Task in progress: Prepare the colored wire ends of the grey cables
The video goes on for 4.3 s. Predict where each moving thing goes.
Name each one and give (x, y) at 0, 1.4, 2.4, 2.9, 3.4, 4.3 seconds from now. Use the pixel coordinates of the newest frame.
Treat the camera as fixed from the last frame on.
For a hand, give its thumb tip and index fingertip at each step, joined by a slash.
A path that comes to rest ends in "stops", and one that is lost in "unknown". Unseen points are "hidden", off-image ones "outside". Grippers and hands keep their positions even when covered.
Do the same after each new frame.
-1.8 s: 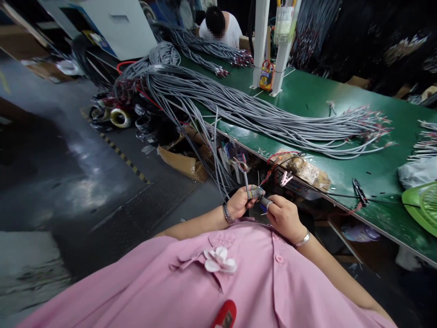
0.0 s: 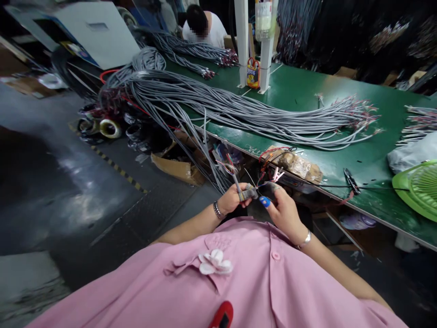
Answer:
grey cable with colored wire ends: (251, 191) (264, 182) (264, 187) (244, 189) (245, 192) (257, 206)
left hand: (255, 192)/(255, 198) (269, 184)/(269, 185) (268, 189)/(267, 191) (243, 192)/(248, 196) (244, 194)/(249, 198) (255, 208)/(256, 204)
right hand: (264, 200)/(263, 191) (285, 169)/(281, 179) (291, 170)/(282, 180) (283, 180)/(274, 187) (266, 195)/(264, 196) (283, 190)/(277, 191)

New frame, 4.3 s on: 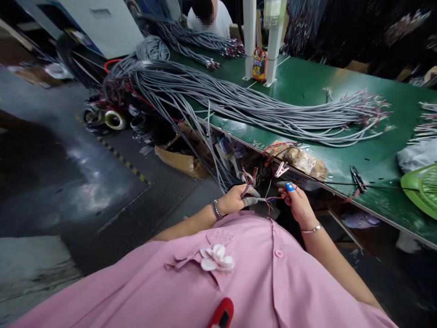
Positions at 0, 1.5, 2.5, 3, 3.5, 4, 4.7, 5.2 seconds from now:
grey cable with colored wire ends: (259, 200) (269, 178) (257, 199) (256, 193) (261, 202) (259, 193) (258, 183) (258, 181)
left hand: (258, 201)/(259, 198) (272, 179)/(272, 178) (257, 191)/(261, 196) (263, 206)/(262, 204) (259, 208)/(260, 212) (258, 197)/(259, 196) (257, 187)/(256, 187) (257, 184)/(259, 181)
right hand: (287, 185)/(281, 186) (285, 163)/(279, 171) (273, 188)/(271, 188) (259, 191)/(259, 191) (263, 189)/(268, 195) (279, 188)/(281, 194) (286, 183)/(272, 192) (264, 191)/(266, 195)

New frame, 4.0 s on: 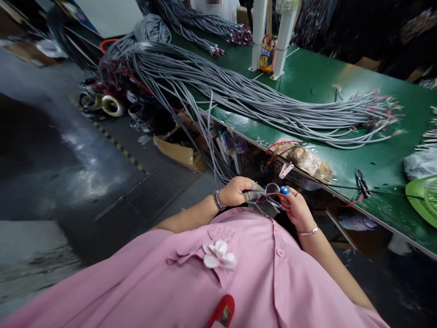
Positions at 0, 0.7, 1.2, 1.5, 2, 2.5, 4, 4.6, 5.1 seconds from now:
grey cable with colored wire ends: (261, 193) (261, 183) (261, 181) (259, 181) (258, 192) (260, 204) (275, 178) (270, 188) (261, 181)
left hand: (260, 198)/(261, 197) (260, 187)/(258, 186) (260, 184)/(262, 181) (259, 181)/(260, 184) (257, 194)/(258, 197) (259, 204)/(259, 208) (278, 181)/(277, 181) (270, 189)/(271, 190) (261, 184)/(262, 183)
right hand: (282, 189)/(284, 196) (290, 185)/(274, 193) (267, 192)/(268, 196) (261, 203)/(264, 206) (272, 191)/(270, 182) (277, 198)/(278, 204) (294, 161)/(288, 173) (300, 168)/(287, 176) (284, 184)/(281, 179)

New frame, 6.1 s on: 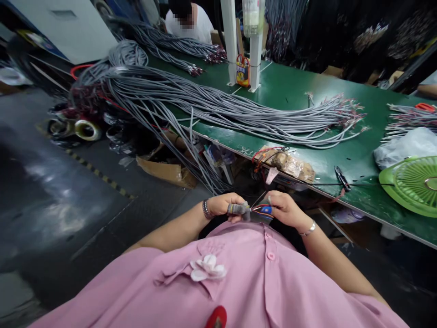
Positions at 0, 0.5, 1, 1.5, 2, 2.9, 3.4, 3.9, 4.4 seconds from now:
grey cable with colored wire ends: (249, 209) (258, 188) (261, 183) (263, 186) (258, 187) (264, 186) (262, 189) (244, 193) (234, 185)
left hand: (245, 211)/(245, 220) (258, 190)/(258, 188) (262, 186)/(263, 184) (265, 189)/(260, 191) (256, 192)/(259, 189) (263, 190)/(261, 192) (263, 193)/(261, 193) (242, 194)/(247, 198) (232, 186)/(238, 189)
right hand: (264, 209)/(260, 211) (281, 173)/(275, 189) (277, 169)/(274, 179) (278, 167)/(273, 179) (279, 172)/(272, 181) (276, 170)/(271, 177) (280, 169)/(271, 177) (279, 175)/(272, 182) (272, 184)/(270, 186)

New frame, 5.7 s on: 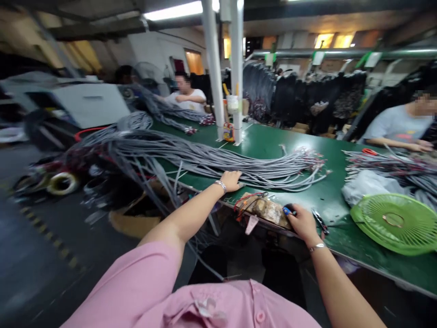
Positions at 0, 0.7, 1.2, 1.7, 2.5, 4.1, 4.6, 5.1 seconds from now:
bunch of grey cables: hidden (244, 168) (250, 189) (231, 112) (212, 213) (202, 265) (207, 268) (212, 254)
left hand: (244, 184)/(242, 175) (241, 171)/(241, 167) (247, 198)/(248, 197) (240, 123)/(236, 126) (223, 222)/(218, 224) (215, 273)/(225, 280) unknown

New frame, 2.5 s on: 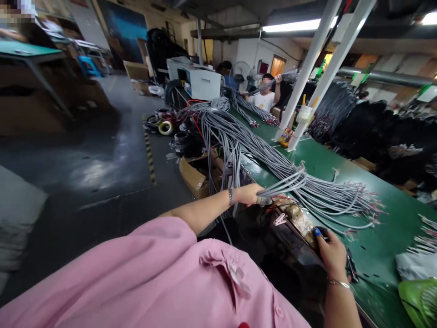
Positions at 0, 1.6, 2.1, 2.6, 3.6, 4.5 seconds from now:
bunch of grey cables: (264, 193) (242, 224) (240, 230) (246, 223) (243, 226) (240, 220)
left hand: (269, 204)/(263, 204) (250, 235)/(252, 246) unknown

